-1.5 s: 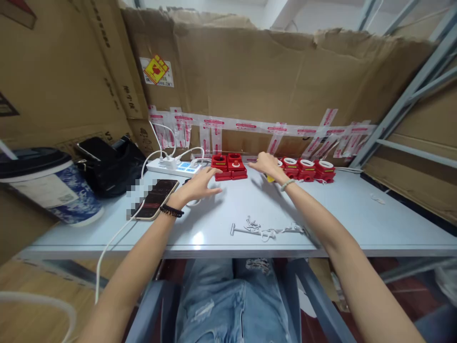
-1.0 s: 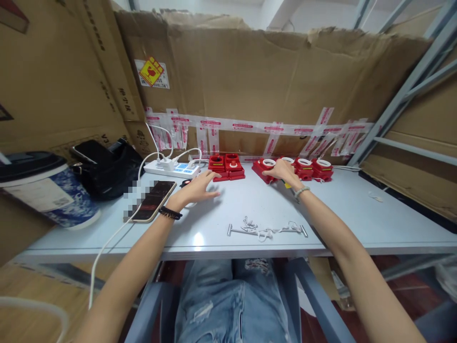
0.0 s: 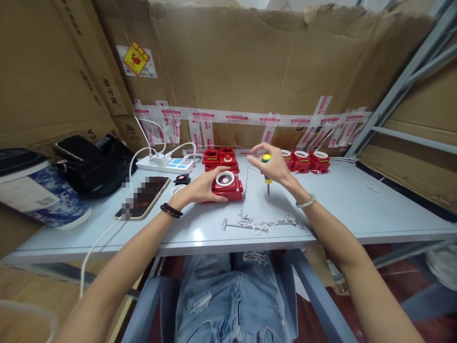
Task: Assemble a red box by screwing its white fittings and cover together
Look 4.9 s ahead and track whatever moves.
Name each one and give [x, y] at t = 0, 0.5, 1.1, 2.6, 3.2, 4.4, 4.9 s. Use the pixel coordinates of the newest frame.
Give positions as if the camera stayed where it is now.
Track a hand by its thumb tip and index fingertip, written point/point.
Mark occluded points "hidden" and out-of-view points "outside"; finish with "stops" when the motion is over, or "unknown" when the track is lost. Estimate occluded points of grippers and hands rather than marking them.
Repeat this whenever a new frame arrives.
red box with white ring: [227, 186] [216, 170] [219, 169] [213, 166] [213, 167] [218, 171] [218, 169]
green and yellow screwdriver: [268, 175] [274, 172] [269, 158] [260, 161] [260, 165] [262, 171] [269, 152]
metal T-pin with white string: hidden [259, 174] [267, 190] stops
left hand: [227, 200]/[232, 170] [221, 184]/[218, 161] [223, 183]/[219, 159] [218, 180]/[210, 155] [218, 181]/[213, 157] [220, 184]/[219, 161] [222, 183]/[218, 160]
right hand: [246, 159]/[251, 156] [273, 162]/[281, 165] [278, 143]/[283, 149] [267, 163]/[270, 156] [265, 155]/[270, 155] [263, 172]/[263, 173] [268, 152]/[269, 158]

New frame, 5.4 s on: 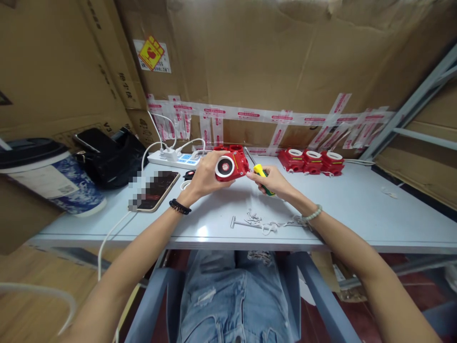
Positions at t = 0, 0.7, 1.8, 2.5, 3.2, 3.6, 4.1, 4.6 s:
red box with white ring: [231, 167] [233, 169] [231, 170] [232, 172] [233, 172] [234, 175] [237, 185] [244, 189]
green and yellow screwdriver: [259, 171] [265, 167] [282, 168] [284, 186] [296, 197] [303, 192] [274, 154] [277, 175]
metal T-pin with white string: hidden hidden [279, 188] [282, 204] [291, 214] [301, 211] [303, 215] [303, 215]
left hand: [233, 180]/[231, 155] [233, 180]/[233, 157] [231, 180]/[231, 158] [231, 183]/[232, 161] [233, 185]/[233, 163] [235, 187]/[234, 165] [237, 198]/[239, 172] [247, 201]/[248, 175]
right hand: [245, 174]/[256, 179] [251, 171]/[259, 177] [279, 178]/[285, 179] [283, 194]/[290, 198] [297, 204]/[299, 206] [302, 205]/[305, 205] [281, 165]/[281, 154] [282, 173]/[282, 176]

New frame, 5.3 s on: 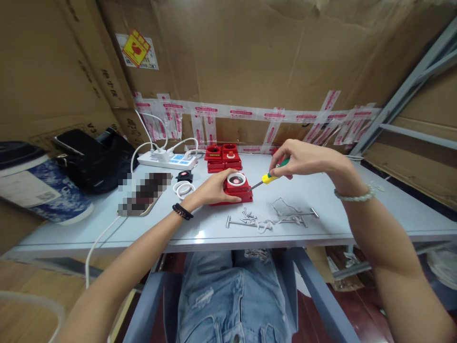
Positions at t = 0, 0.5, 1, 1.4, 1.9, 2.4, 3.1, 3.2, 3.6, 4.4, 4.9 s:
green and yellow screwdriver: [269, 177] [254, 169] [252, 169] [251, 170] [252, 168] [257, 169] [258, 168] [256, 168] [254, 168] [259, 168] [259, 167]
right hand: [273, 174]/[273, 177] [247, 144]/[257, 146] [248, 149]/[251, 146] [248, 159]/[250, 156] [240, 155]/[253, 152] [244, 151]/[264, 155] [251, 148]/[261, 145] [251, 151]/[254, 145] [245, 153]/[255, 149] [256, 158]/[257, 152] [253, 158]/[253, 147]

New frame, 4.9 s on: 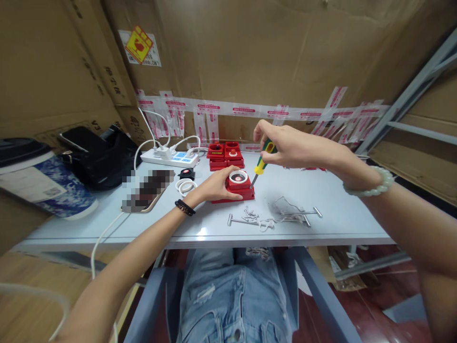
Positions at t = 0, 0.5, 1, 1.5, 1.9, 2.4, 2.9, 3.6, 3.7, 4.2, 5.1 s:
green and yellow screwdriver: [261, 165] [259, 165] [260, 165] [260, 165] [257, 163] [257, 163] [260, 157] [257, 182] [257, 182] [257, 180] [258, 187]
right hand: [256, 156]/[256, 145] [254, 151]/[260, 146] [254, 146]/[266, 148] [258, 151]/[255, 145] [255, 153]/[255, 143] [251, 150]/[253, 139] [259, 138]/[256, 128] [250, 189]/[254, 191] [253, 188]/[254, 190] [251, 187]/[253, 186] [246, 194]/[254, 196]

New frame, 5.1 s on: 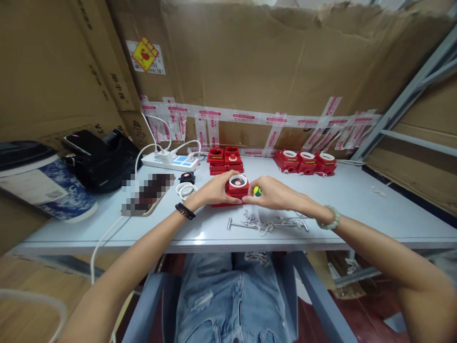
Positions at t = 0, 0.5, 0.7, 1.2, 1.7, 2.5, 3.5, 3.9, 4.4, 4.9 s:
green and yellow screwdriver: [258, 191] [261, 162] [259, 162] stops
right hand: [246, 198]/[254, 200] [268, 119]/[269, 140] [264, 123]/[266, 142] [266, 122]/[265, 143] [257, 127]/[260, 146] [250, 149]/[251, 144] [253, 155]/[250, 146] [252, 153]/[243, 146] [250, 151]/[247, 146] [250, 147]/[256, 148]

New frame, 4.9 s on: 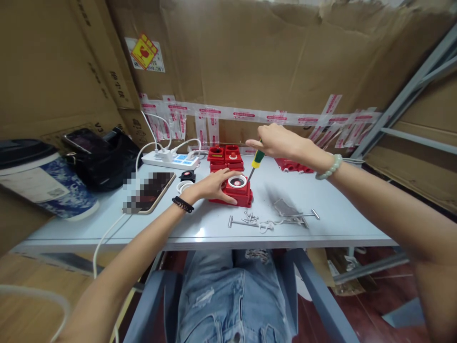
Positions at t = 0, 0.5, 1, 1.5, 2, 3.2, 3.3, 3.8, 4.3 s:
green and yellow screwdriver: [257, 160] [256, 159] [254, 158] [257, 160] [257, 159] [281, 186] [279, 187] [272, 183] [273, 178]
right hand: [252, 145]/[258, 146] [256, 148]/[251, 141] [254, 147]/[255, 141] [258, 151]/[252, 136] [257, 152]/[252, 137] [253, 180]/[256, 180] [253, 184]/[252, 182] [251, 180]/[251, 180] [249, 180]/[254, 176]

